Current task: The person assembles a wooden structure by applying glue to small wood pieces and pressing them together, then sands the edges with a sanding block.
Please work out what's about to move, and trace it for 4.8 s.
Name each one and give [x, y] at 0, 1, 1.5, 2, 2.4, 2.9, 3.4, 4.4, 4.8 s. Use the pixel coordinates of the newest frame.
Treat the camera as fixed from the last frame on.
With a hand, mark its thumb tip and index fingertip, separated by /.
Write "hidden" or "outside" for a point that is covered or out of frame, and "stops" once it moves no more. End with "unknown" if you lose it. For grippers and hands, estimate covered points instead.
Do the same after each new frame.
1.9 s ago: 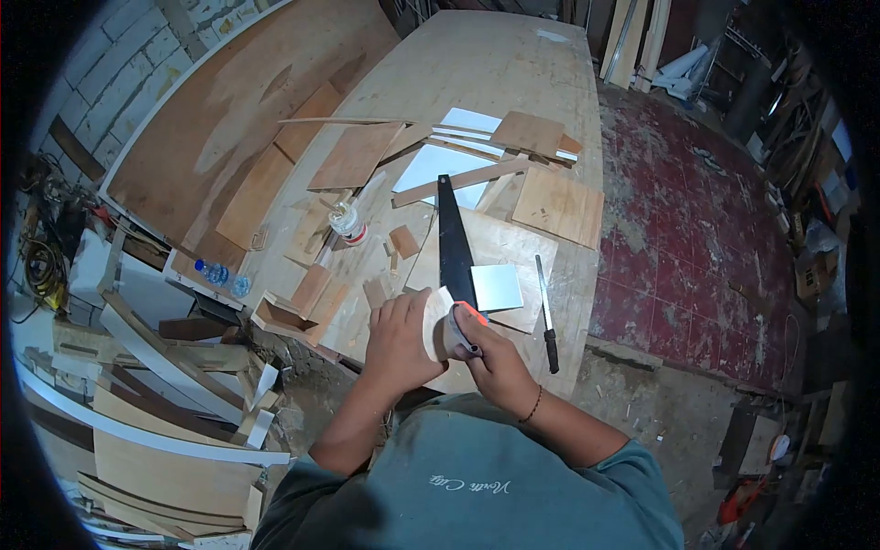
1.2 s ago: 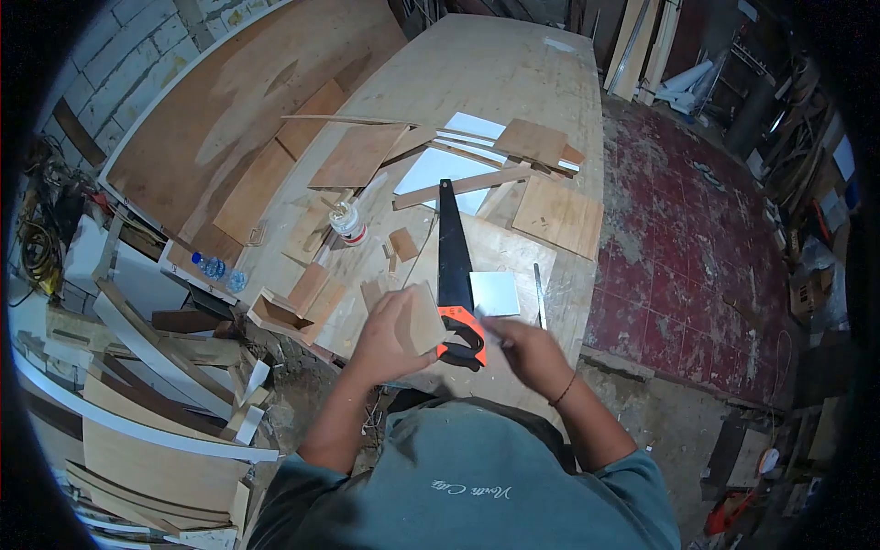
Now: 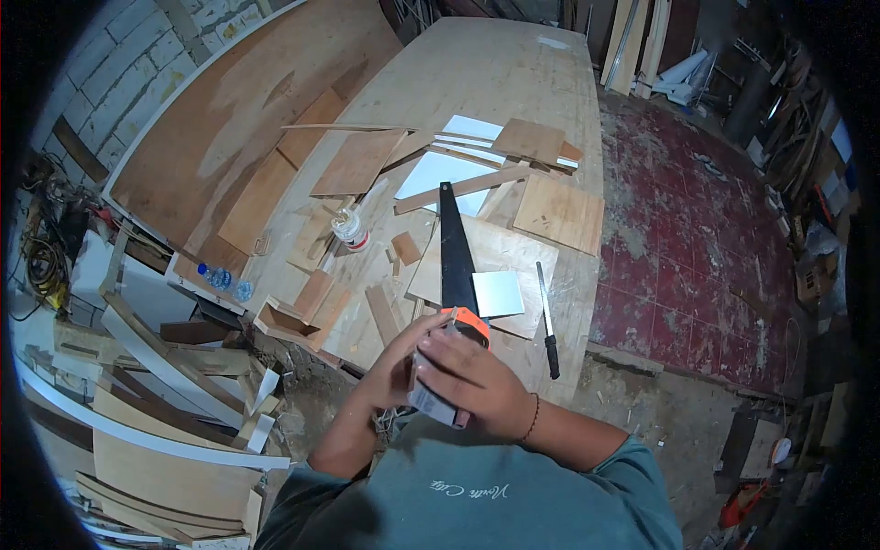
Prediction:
small white-faced plywood panel: [415, 363] [423, 367] [405, 361] [406, 339] [402, 348] [403, 356] [421, 345] [439, 363] [448, 367]
folded reddish sandpaper: [437, 395] [444, 373] [424, 386] [430, 383] [484, 320] [447, 307] [461, 285] [445, 221] [445, 221]
left hand: [437, 383]/[442, 315] [426, 394]/[442, 324] [420, 392]/[422, 319] [419, 375]/[403, 308] [415, 385]/[415, 313] [414, 404]/[419, 326] [437, 376]/[405, 306] [438, 393]/[432, 323] [443, 394]/[439, 330]
right hand: [449, 393]/[422, 359] [449, 363]/[430, 324] [445, 373]/[417, 344] [447, 383]/[413, 355] [472, 341]/[459, 315] [447, 335]/[428, 303] [462, 302]/[456, 274] [451, 333]/[441, 327] [454, 323]/[453, 331]

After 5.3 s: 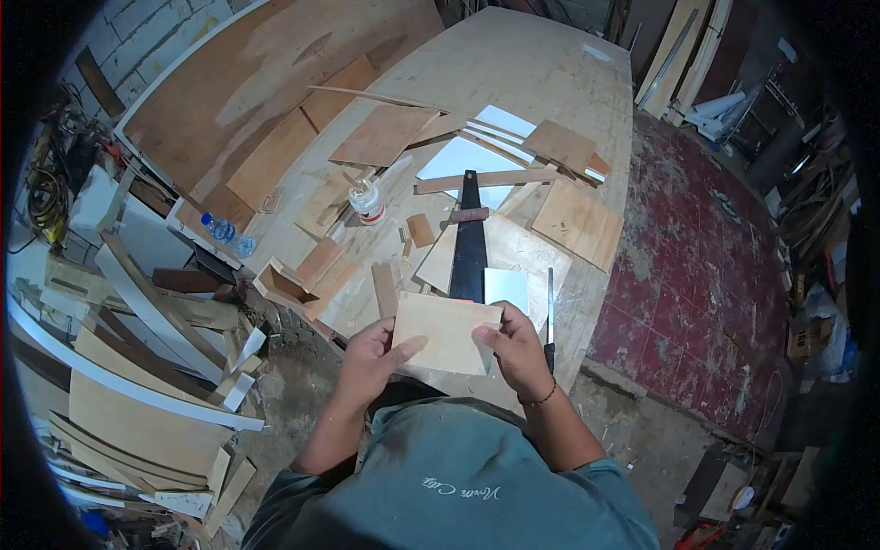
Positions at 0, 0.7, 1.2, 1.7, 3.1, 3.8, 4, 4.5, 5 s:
small white-faced plywood panel: [445, 333] [450, 331] [431, 313] [422, 314] [261, 221] [286, 232] [287, 237] [291, 240] [294, 241]
left hand: [420, 344]/[412, 316] [449, 360]/[412, 277] [433, 305]/[411, 278] [418, 299]/[421, 283] [255, 219]/[253, 213] [282, 231]/[278, 226] [284, 237]/[278, 233] [287, 243]/[284, 241] [286, 248]/[285, 247]
right hand: [481, 328]/[474, 315] [476, 325]/[457, 317] [461, 335]/[455, 319] [462, 307]/[453, 323] [330, 241]/[338, 228] [395, 262]/[395, 259] [390, 261]/[388, 258] [370, 263]/[369, 260] [377, 264]/[376, 262]

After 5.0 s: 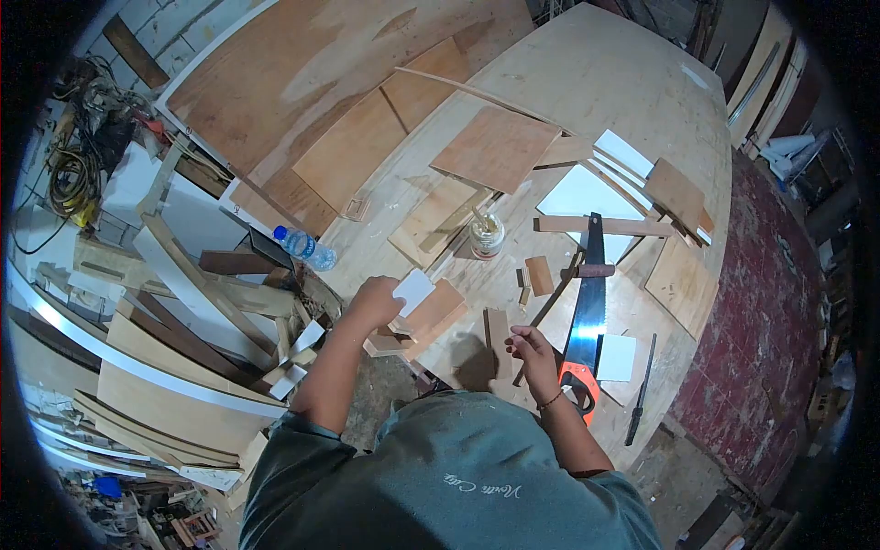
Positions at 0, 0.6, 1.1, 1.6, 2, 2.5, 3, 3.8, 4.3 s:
short flat plywood strip: [498, 342] [498, 342] [498, 342] [498, 342] [498, 342] [498, 342] [494, 339] [495, 331] [464, 282]
left hand: [403, 301]/[399, 296] [400, 303]/[396, 298] [402, 305]/[397, 297] [405, 306]/[398, 293] [406, 306]/[397, 288] [409, 301]/[395, 280] [395, 288]/[388, 277] [384, 307]/[383, 293] [368, 290]/[382, 294]
right hand: [516, 337]/[512, 330] [518, 339]/[514, 333] [517, 341]/[512, 335] [519, 342]/[514, 337] [520, 345]/[515, 339] [495, 365]/[508, 346] [498, 363]/[512, 332] [489, 340]/[485, 322] [450, 300]/[456, 286]

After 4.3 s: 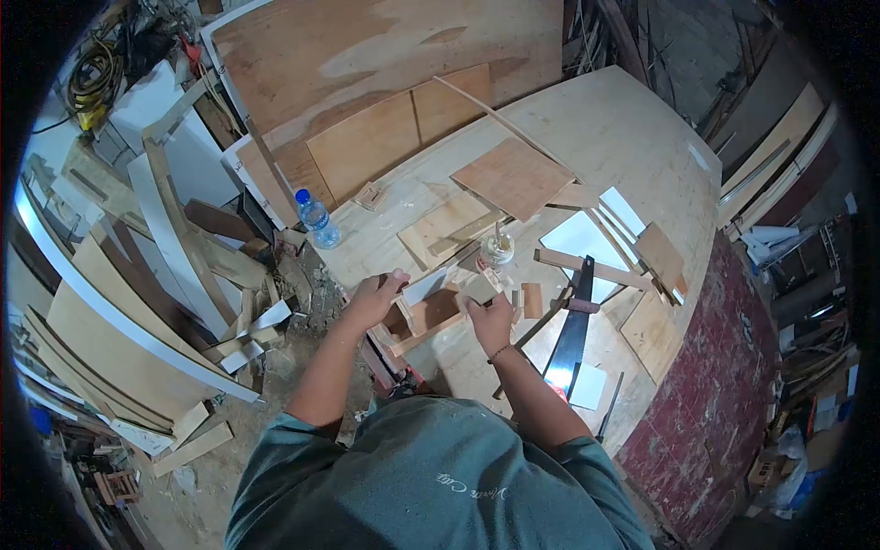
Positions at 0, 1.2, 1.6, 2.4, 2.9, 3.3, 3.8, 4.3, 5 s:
short flat plywood strip: [483, 287] [452, 282] [450, 285] [499, 336] [478, 348] stops
left hand: [399, 272]/[404, 281] [411, 278]/[407, 284] [416, 287]/[414, 284] [423, 298]/[416, 277] [425, 296]/[420, 277] [420, 297]/[417, 280] [416, 297]/[410, 287] [415, 299]/[407, 292] [419, 293]/[408, 283]
right hand: [467, 301]/[474, 289] [451, 303]/[459, 278] [452, 306]/[458, 292] [489, 342]/[492, 337] [480, 366]/[489, 357] stops

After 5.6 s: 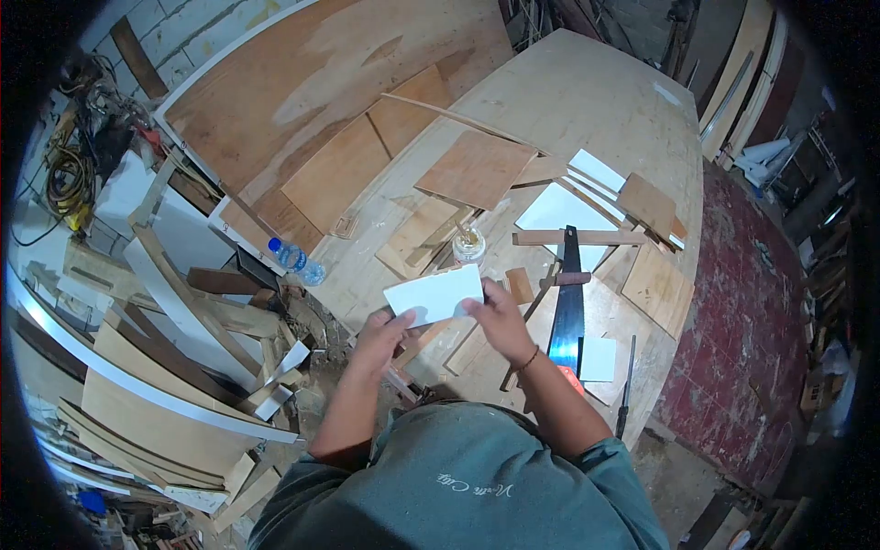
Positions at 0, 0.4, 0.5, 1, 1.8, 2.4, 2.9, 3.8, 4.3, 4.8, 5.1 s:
small white-faced plywood panel: [435, 296] [419, 322] [412, 312] [399, 298] [403, 294] [430, 303] [398, 295] stops
left hand: [409, 309]/[414, 300] [415, 316]/[410, 300] [409, 305]/[403, 295] [392, 301]/[382, 295] [393, 303]/[387, 293] [412, 306]/[408, 284] [390, 296]/[381, 290] [391, 302]/[383, 293] stops
right hand: [462, 305]/[459, 293] [434, 314]/[434, 301] [442, 299]/[443, 284] [497, 319]/[498, 312] [492, 330]/[493, 324] [454, 303]/[455, 291] [482, 300]/[482, 281] [494, 342]/[496, 328] stops

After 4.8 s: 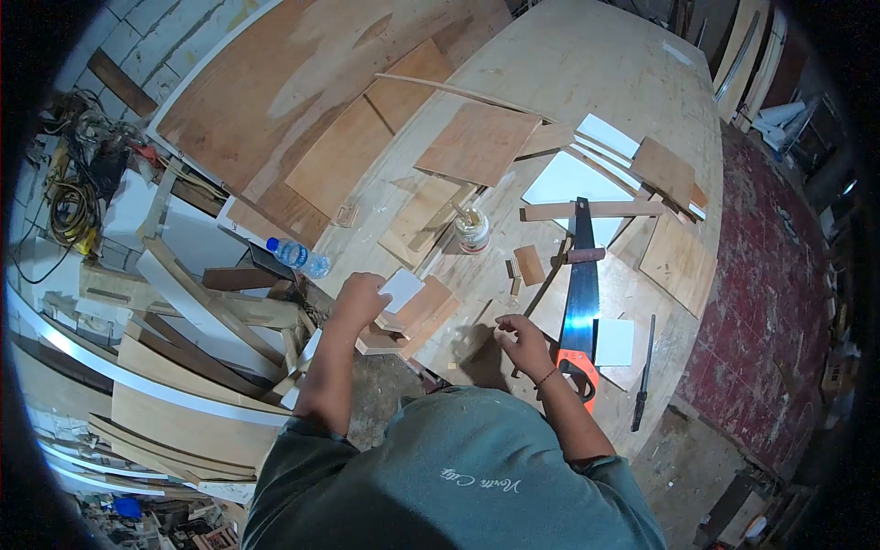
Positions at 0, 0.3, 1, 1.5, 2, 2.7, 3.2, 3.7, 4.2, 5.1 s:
small white-faced plywood panel: [399, 290] [398, 290] [398, 290] [397, 289] [430, 281] [396, 284] [398, 292] [447, 283] [403, 288] [397, 291]
left hand: [387, 298]/[381, 292] [389, 298]/[382, 292] [393, 283]/[383, 290] [397, 281]/[385, 284] [407, 298]/[407, 283] [389, 283]/[383, 274] [390, 293]/[381, 284] [433, 312]/[428, 298] [398, 291]/[386, 283] [388, 294]/[382, 287]
right hand: [498, 336]/[500, 322] [499, 338]/[501, 324] [499, 341]/[501, 326] [499, 341]/[501, 328] [452, 289]/[455, 269] [493, 304]/[497, 290] [510, 333]/[511, 325] [467, 302]/[461, 296] [464, 289]/[461, 283] [503, 316]/[500, 314]

